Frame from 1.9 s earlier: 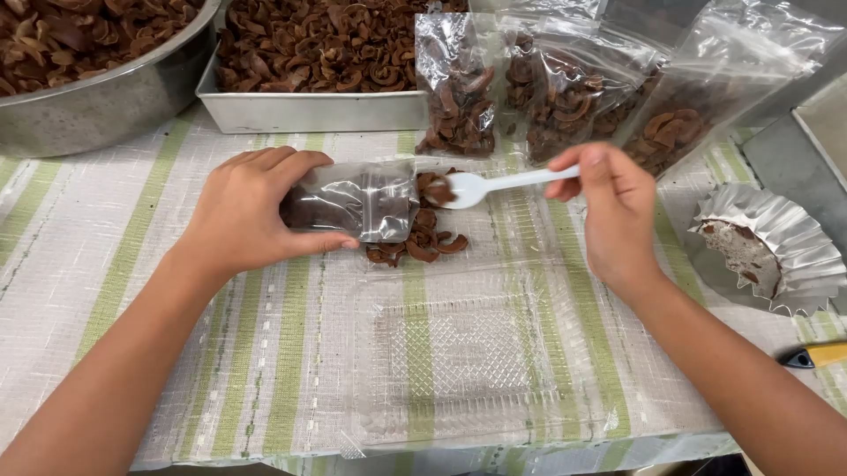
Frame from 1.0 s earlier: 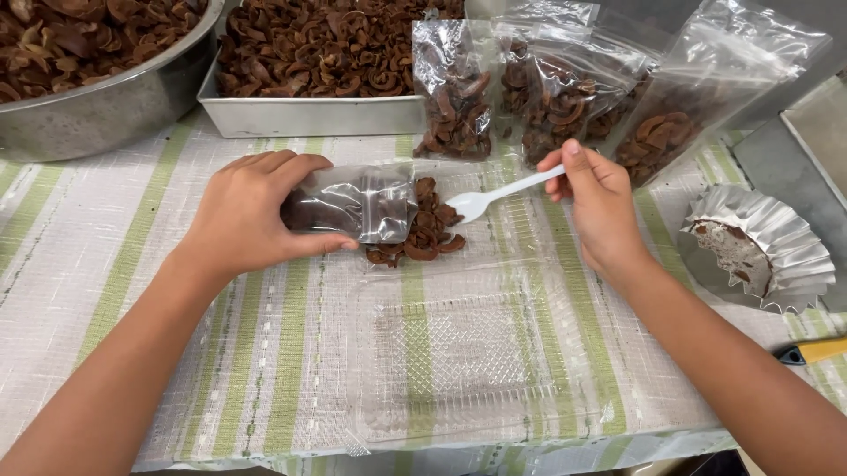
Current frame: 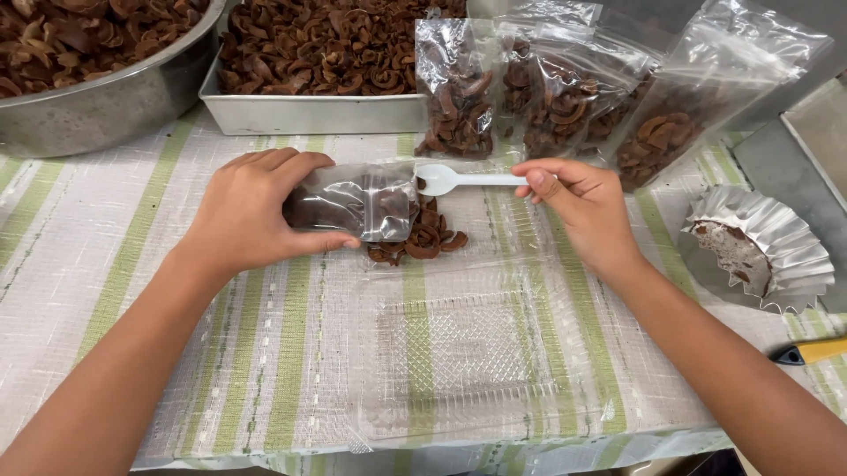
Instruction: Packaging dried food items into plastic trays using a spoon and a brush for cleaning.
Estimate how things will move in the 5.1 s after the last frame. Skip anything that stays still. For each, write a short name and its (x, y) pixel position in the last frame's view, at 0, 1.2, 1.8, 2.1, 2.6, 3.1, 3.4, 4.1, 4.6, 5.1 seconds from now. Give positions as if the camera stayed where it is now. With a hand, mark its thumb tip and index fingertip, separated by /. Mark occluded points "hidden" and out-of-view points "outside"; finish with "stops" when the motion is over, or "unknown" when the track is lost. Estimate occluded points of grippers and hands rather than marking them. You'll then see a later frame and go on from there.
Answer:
white plastic spoon: (476, 180) (454, 194) (501, 137) (499, 142) (488, 177) (501, 182) (472, 176) (489, 181) (488, 170) (471, 193)
clear zip bag of dried fruit: (351, 202) (350, 202) (210, 106) (202, 113) (334, 190) (339, 193) stops
left hand: (353, 241)/(329, 171) (352, 240)/(327, 171) (158, 132)/(245, 119) (149, 118)/(228, 115) (339, 234)/(309, 160) (341, 242)/(316, 162) stops
right hand: (530, 171)/(517, 167) (499, 215)/(487, 198) (560, 154)/(558, 137) (558, 155)/(556, 138) (546, 160)/(537, 143) (562, 161)/(550, 156) (546, 174)/(538, 157) (555, 164)/(542, 149) (561, 160)/(553, 143) (524, 183)/(512, 172)

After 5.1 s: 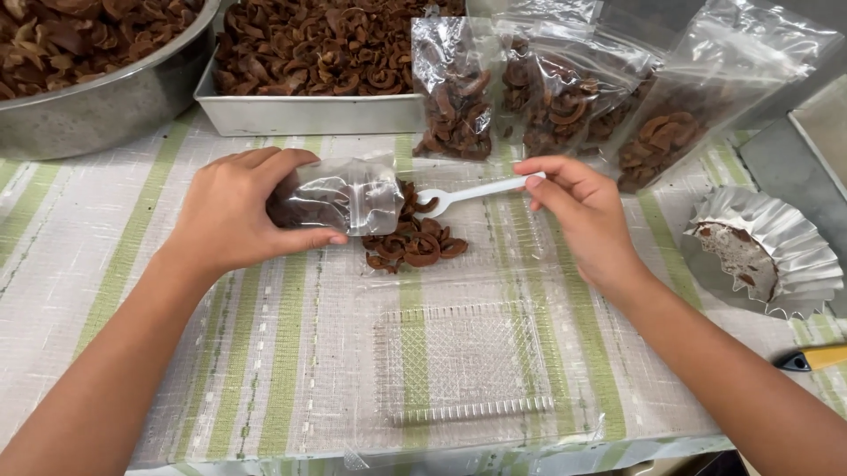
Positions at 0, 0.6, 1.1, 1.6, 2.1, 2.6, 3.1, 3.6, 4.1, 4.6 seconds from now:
white plastic spoon: (474, 192) (488, 176) (482, 188) (482, 169) (479, 178) (479, 165) (469, 195) (466, 170) (441, 189) (464, 202)
clear zip bag of dried fruit: (336, 196) (333, 193) (333, 195) (335, 194) (335, 193) (333, 194) (335, 194) (338, 193) (332, 162) (193, 110)
left hand: (339, 246)/(313, 165) (337, 245)/(311, 164) (337, 244)/(312, 164) (338, 245)/(313, 164) (336, 244)/(311, 164) (336, 246)/(312, 165) (336, 246)/(312, 165) (341, 243)/(313, 164) (344, 212)/(303, 143) (122, 113)/(225, 84)
right hand: (528, 181)/(516, 169) (564, 159)/(557, 143) (539, 171)/(531, 156) (548, 164)/(549, 144) (548, 163)/(539, 150) (543, 170)/(542, 150) (529, 179)/(517, 165) (538, 182)/(536, 155) (497, 202)/(480, 195) (531, 189)/(508, 194)

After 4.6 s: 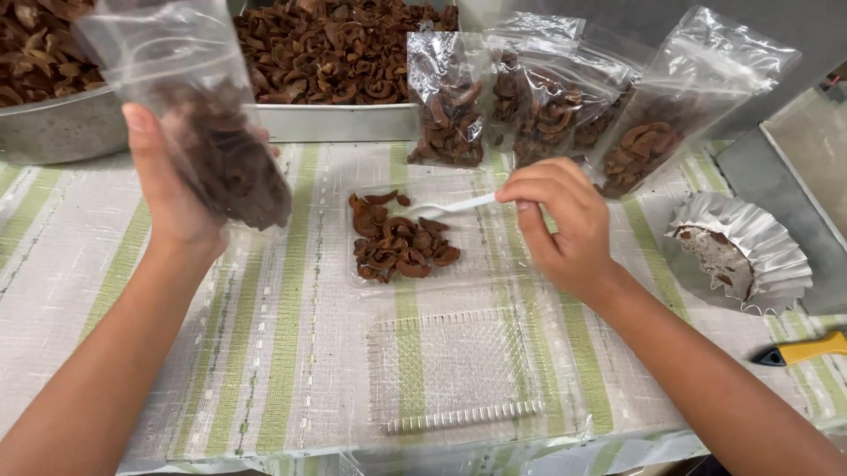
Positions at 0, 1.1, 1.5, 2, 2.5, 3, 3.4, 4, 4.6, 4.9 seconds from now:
white plastic spoon: (457, 206) (445, 240) (453, 234) (453, 234) (470, 217) (520, 183) (510, 204) (481, 214) (499, 137) (516, 137)
clear zip bag of dried fruit: (199, 116) (274, 103) (249, 94) (207, 119) (204, 113) (196, 113) (193, 113) (260, 104) (339, 177) (341, 172)
left hand: (133, 118)/(228, 92) (321, 203)/(248, 90) (293, 167)/(240, 111) (213, 128)/(203, 100) (181, 96)/(186, 124) (140, 97)/(156, 101) (232, 141)/(149, 62) (296, 169)/(192, 63) (338, 251)/(312, 114) (336, 237)/(312, 114)
right hand: (521, 194)/(499, 198) (516, 206)/(490, 221) (517, 198)/(495, 210) (517, 195)/(496, 203) (534, 182)/(510, 190) (588, 146)/(558, 157) (564, 160)/(539, 173) (534, 175)/(516, 173) (581, 148)/(572, 131) (594, 146)/(590, 122)

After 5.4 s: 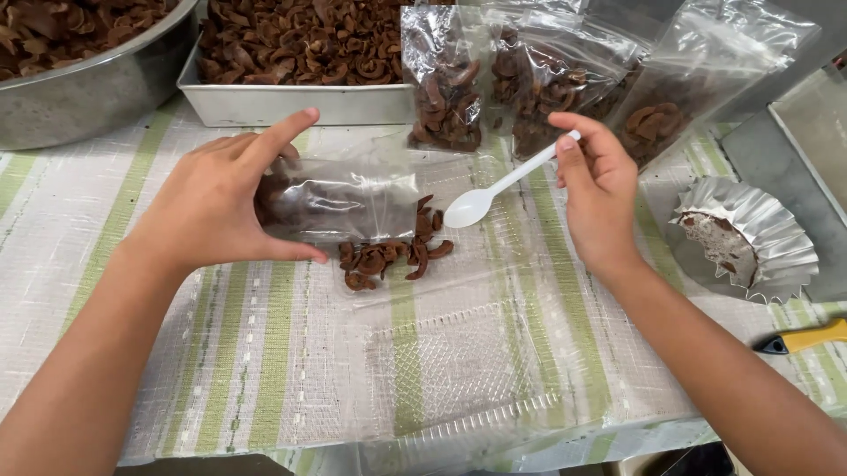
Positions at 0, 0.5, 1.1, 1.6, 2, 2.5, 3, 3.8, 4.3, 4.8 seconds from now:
white plastic spoon: (506, 181) (483, 191) (497, 154) (476, 155) (512, 170) (495, 177) (469, 172) (492, 165) (483, 187) (496, 150)
left hand: (319, 267)/(312, 115) (334, 246)/(311, 117) (333, 246)/(313, 127) (335, 243)/(315, 130) (340, 243)/(326, 138) (338, 239)/(321, 142) stops
right hand: (565, 137)/(551, 120) (535, 155)/(522, 144) (581, 128)/(570, 112) (551, 145)/(546, 123) (571, 128)/(561, 111) (559, 132)/(550, 124) (532, 154)/(525, 141) (556, 139)/(550, 129) (546, 149)/(531, 139) (577, 130)/(575, 117)

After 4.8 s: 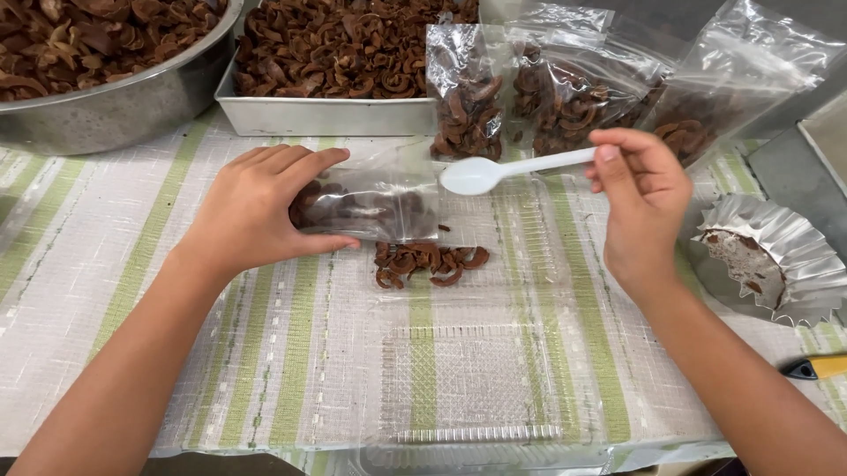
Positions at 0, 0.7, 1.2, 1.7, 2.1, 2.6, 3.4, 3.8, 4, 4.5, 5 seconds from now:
white plastic spoon: (516, 167) (531, 204) (529, 185) (494, 210) (512, 189) (484, 214) (516, 164) (492, 224) (502, 220) (500, 169) (535, 209)
right hand: (599, 149)/(597, 136) (589, 154)/(577, 141) (603, 145)/(601, 137) (555, 171)/(546, 160) (578, 155)/(575, 146) (542, 184)/(529, 173) (602, 145)/(599, 133) (543, 184)/(536, 173) (555, 175)/(547, 163) (580, 156)/(580, 149) (608, 142)/(596, 144)

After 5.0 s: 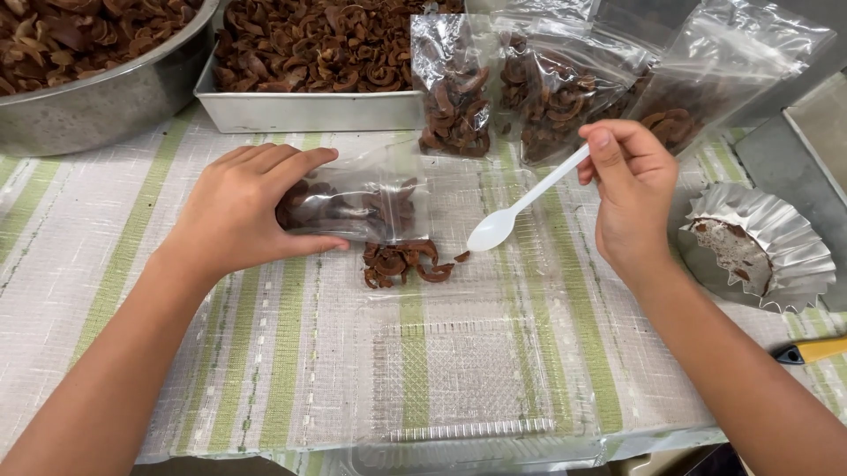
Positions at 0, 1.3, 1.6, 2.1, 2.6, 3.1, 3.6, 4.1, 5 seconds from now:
white plastic spoon: (524, 201) (495, 200) (511, 175) (506, 221) (470, 215) (482, 201) (459, 225) (446, 229) (455, 210)
clear zip bag of dried fruit: (353, 200) (349, 202) (349, 201) (349, 202) (347, 200) (342, 181) (348, 190) (368, 197) (374, 180)
clear plastic clamshell tray: (457, 304) (457, 304) (457, 304) (457, 304) (457, 304) (457, 304) (457, 304) (457, 304) (464, 285)
left hand: (346, 250)/(332, 157) (340, 251)/(327, 159) (341, 250)/(327, 157) (340, 250)/(327, 158) (339, 250)/(326, 159) (338, 229)/(314, 146) (344, 240)/(321, 152) (366, 244)/(342, 158) (378, 218)/(342, 147)
right hand: (596, 132)/(584, 135) (558, 152)/(543, 151) (587, 133)/(574, 134) (556, 155)/(547, 152) (525, 178)/(515, 176) (540, 167)/(527, 164) (518, 187)/(516, 188) (506, 193)/(511, 196) (508, 185)/(507, 181)

